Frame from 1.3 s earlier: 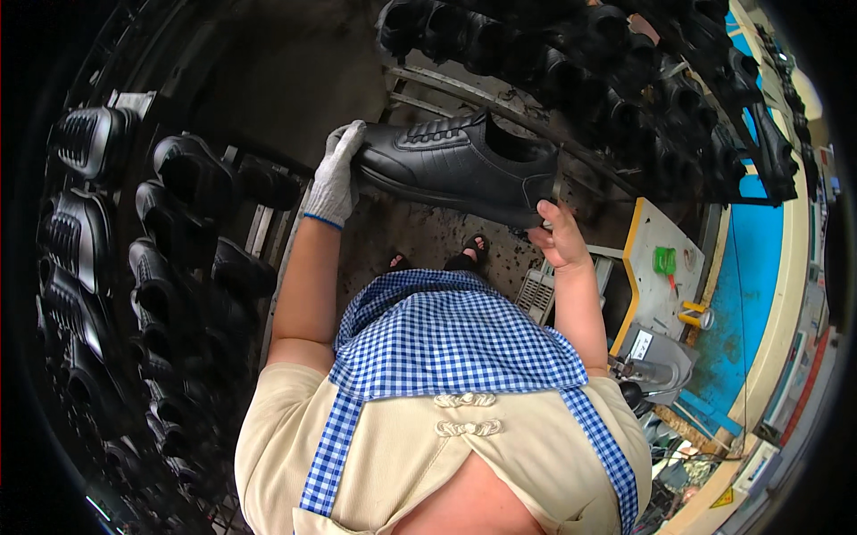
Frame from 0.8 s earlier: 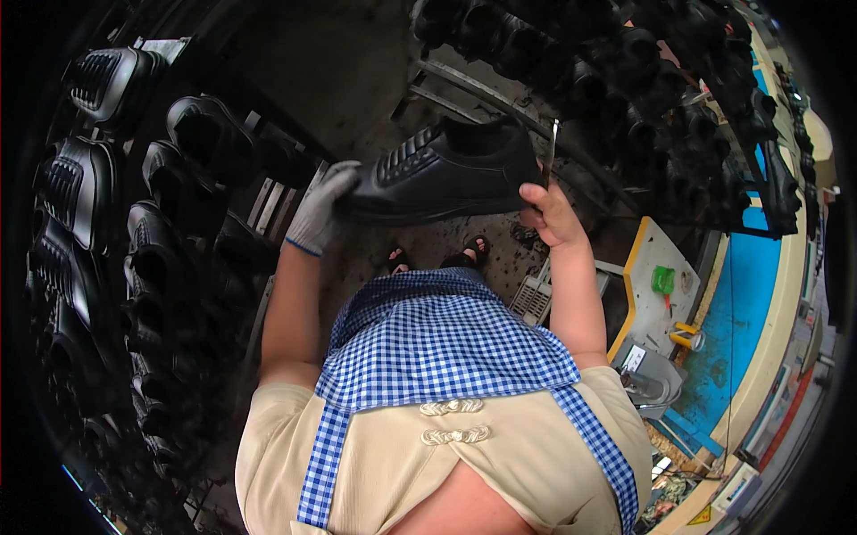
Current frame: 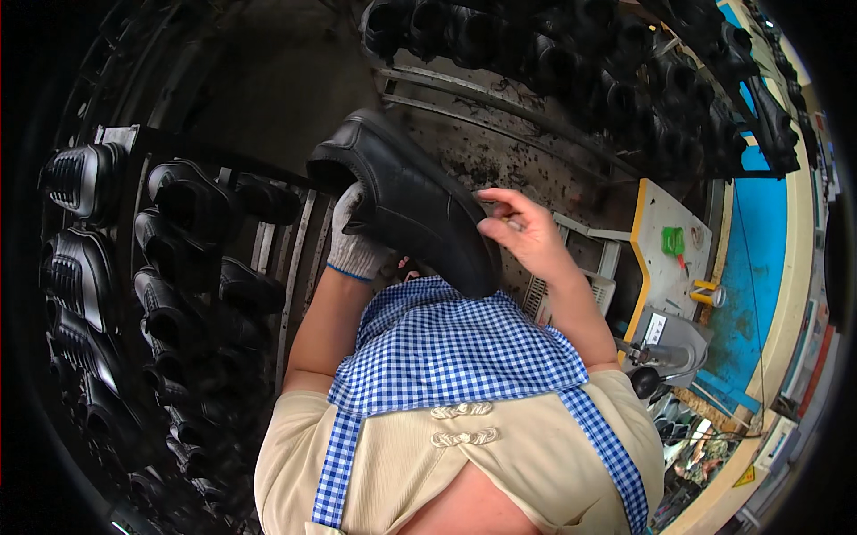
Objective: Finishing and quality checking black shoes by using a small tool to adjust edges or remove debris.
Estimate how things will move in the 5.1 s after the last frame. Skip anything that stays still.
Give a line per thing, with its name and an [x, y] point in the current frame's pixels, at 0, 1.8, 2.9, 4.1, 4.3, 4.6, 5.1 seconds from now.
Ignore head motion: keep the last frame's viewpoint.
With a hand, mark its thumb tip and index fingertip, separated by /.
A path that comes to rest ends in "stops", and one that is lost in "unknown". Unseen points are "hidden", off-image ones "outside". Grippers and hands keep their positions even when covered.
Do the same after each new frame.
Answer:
black leather shoe: [408, 203] [389, 221] [257, 252] stops
black leather shoe: hidden hidden [264, 284] [351, 235] [360, 221] [380, 210] [393, 194]
small knife with yellow handle: [506, 222] hidden [372, 226] [423, 174] [409, 210] [427, 204] [439, 195]
left hand: [361, 175]/[391, 165] [374, 211]/[388, 204] [297, 289]/[293, 290] [338, 249]/[347, 231] [366, 229]/[365, 211] [392, 212]/[391, 203] [411, 200]/[404, 191]
right hand: [480, 232]/[481, 193] [453, 254]/[455, 221] [382, 245]/[375, 237] [399, 208]/[370, 183] [411, 187]/[381, 183] [412, 168]/[403, 167] [445, 165]/[433, 159]

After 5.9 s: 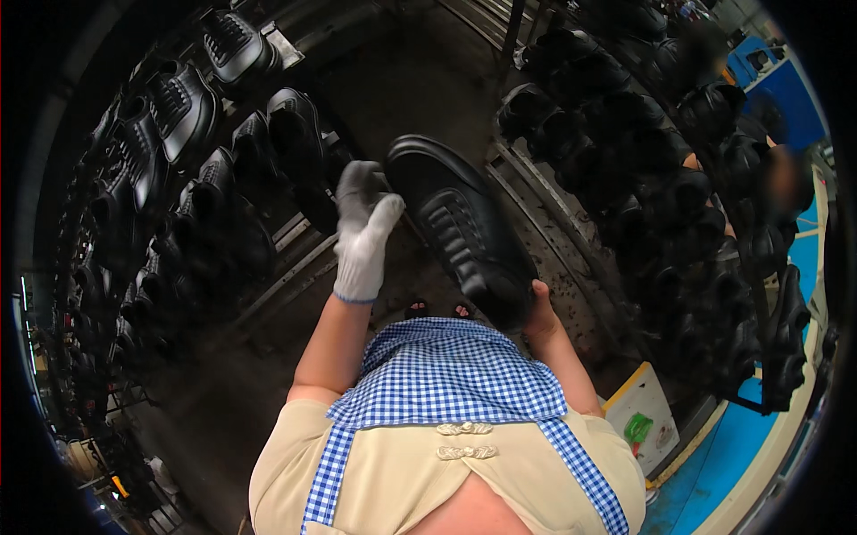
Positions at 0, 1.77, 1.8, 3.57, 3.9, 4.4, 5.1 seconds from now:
black leather shoe: [462, 230] [457, 292] [458, 294] [331, 255] [326, 223] [299, 261] [308, 267]
small knife with yellow handle: hidden [499, 323] [498, 322] hidden hidden [394, 256] [358, 286]
left hand: [398, 201]/[375, 171] [491, 307]/[517, 259] [493, 308]/[519, 261] [267, 264]/[253, 258] [265, 236]/[247, 226] [271, 236]/[253, 233] [282, 235]/[263, 229]
right hand: [535, 277]/[482, 264] [532, 319]/[541, 309] [533, 320]/[540, 309] [381, 293]/[389, 249] [339, 255]/[353, 218] [387, 271]/[384, 272] [339, 302]/[349, 284]

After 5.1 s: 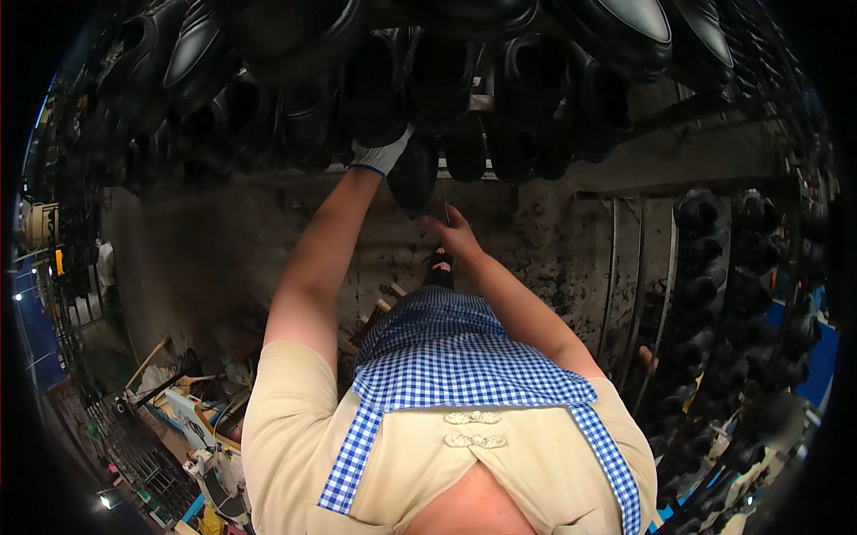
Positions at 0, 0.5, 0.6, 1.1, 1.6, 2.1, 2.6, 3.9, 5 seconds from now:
black leather shoe: hidden hidden hidden [368, 231] [529, 245] [622, 280] [641, 285] [654, 298] [647, 288]
small knife with yellow handle: [447, 217] [482, 255] [474, 249] hidden hidden hidden hidden hidden hidden
left hand: [412, 121]/[393, 102] [359, 149]/[340, 132] [354, 154]/[337, 137] [362, 233]/[360, 222] [516, 256]/[521, 241] [620, 284]/[614, 279] [630, 293]/[630, 289] [650, 299]/[647, 295] [654, 296]/[648, 278]
right hand: [424, 220]/[436, 207] [466, 262]/[462, 264] [460, 260]/[456, 261] [439, 273]/[441, 236] [553, 274]/[574, 243] [628, 307]/[639, 307] [642, 314]/[650, 314] [651, 316]/[660, 308] [634, 318]/[633, 314]

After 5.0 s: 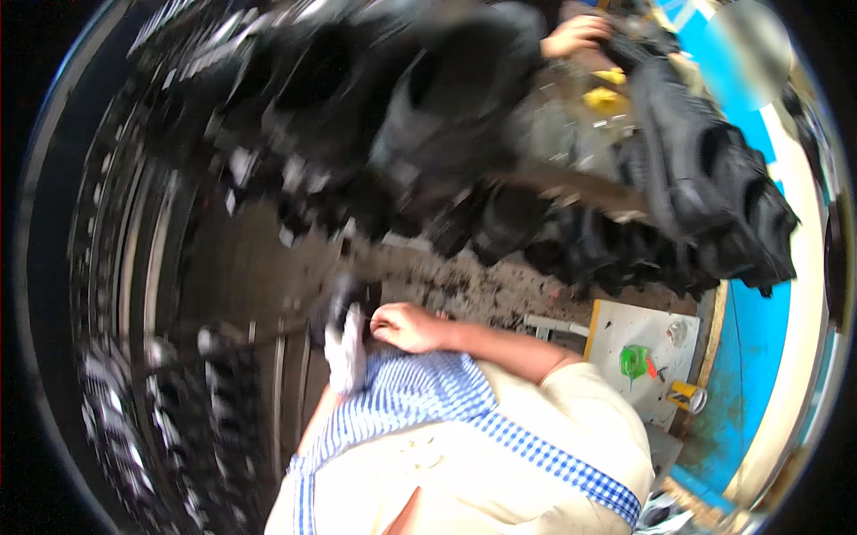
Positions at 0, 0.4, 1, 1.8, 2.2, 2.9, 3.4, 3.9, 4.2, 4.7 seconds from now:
black leather shoe: [345, 310] [316, 300] [270, 345] [269, 344] [264, 353] [260, 370] [255, 433] [266, 448] [273, 434] [274, 365]
small knife with yellow handle: hidden hidden [302, 342] [330, 386] [303, 364] [288, 396] [278, 419] [302, 424] [311, 389] [355, 354]
left hand: [351, 307]/[344, 297] [305, 314]/[314, 303] [302, 344]/[305, 343] [267, 354]/[276, 342] [262, 367]/[269, 346] [204, 372]/[192, 347] [251, 414]/[231, 370] [286, 424]/[271, 380] [271, 419]/[256, 373] [218, 353]/[215, 338]
right hand: [376, 331]/[376, 326] [358, 301]/[339, 286] [316, 323]/[308, 319] [323, 386]/[327, 378] [300, 373]/[285, 330] [332, 369]/[332, 357] [268, 391]/[245, 398] [305, 399]/[293, 399] [310, 395]/[300, 395] [343, 392]/[337, 356]

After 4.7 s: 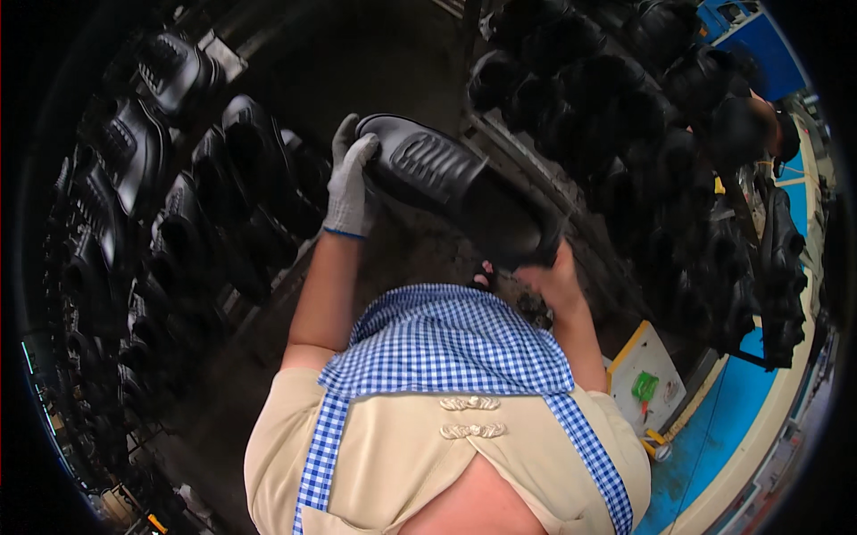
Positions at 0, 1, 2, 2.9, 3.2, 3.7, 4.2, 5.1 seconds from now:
black leather shoe: [458, 190] [305, 319] [260, 261] stops
black leather shoe: hidden hidden [274, 349] [335, 303] [344, 301] [359, 277] [398, 221] [376, 322]
small knife with yellow handle: [562, 230] hidden hidden [379, 335] [401, 313] [471, 237] [459, 263] [433, 320]
left hand: [367, 138]/[365, 124] [325, 346]/[326, 336] [260, 362]/[254, 350] [376, 316]/[366, 303] [374, 329]/[364, 306] [371, 315]/[367, 286] [386, 341]/[361, 299] [423, 304]/[406, 232]
right hand: [521, 261]/[524, 224] [350, 346]/[321, 304] [345, 328]/[332, 312] [407, 297]/[393, 295] [396, 305]/[391, 299] [445, 271]/[440, 259] [505, 256]/[452, 243] [464, 273]/[454, 270]

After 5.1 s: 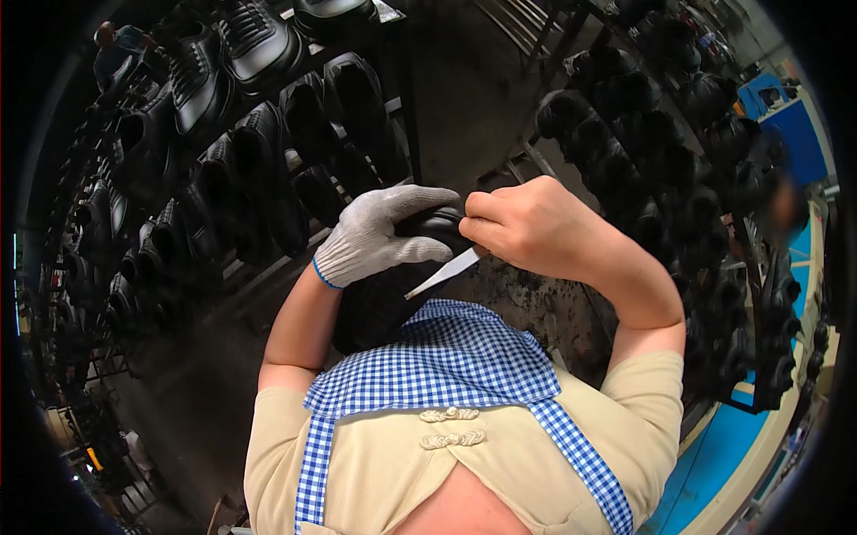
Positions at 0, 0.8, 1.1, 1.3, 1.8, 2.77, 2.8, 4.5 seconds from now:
black leather shoe: [395, 274] [383, 239] [363, 279] [349, 307] [265, 307] [244, 271] [244, 271] hidden
small knife with yellow handle: [453, 269] [482, 274] hidden hidden hidden [308, 275] [310, 275] hidden
left hand: [446, 256]/[445, 195] [358, 204]/[346, 164] [282, 279]/[282, 274] [272, 309]/[289, 307] [224, 312]/[238, 305] [225, 282]/[208, 285] [221, 280]/[202, 280] [256, 320]/[259, 309]
right hand: [488, 233]/[481, 226] [473, 288]/[475, 259] [439, 315]/[434, 254] [404, 329]/[385, 279] [284, 327]/[276, 293] [297, 297]/[304, 296] [298, 298]/[306, 297] [305, 283]/[304, 268]

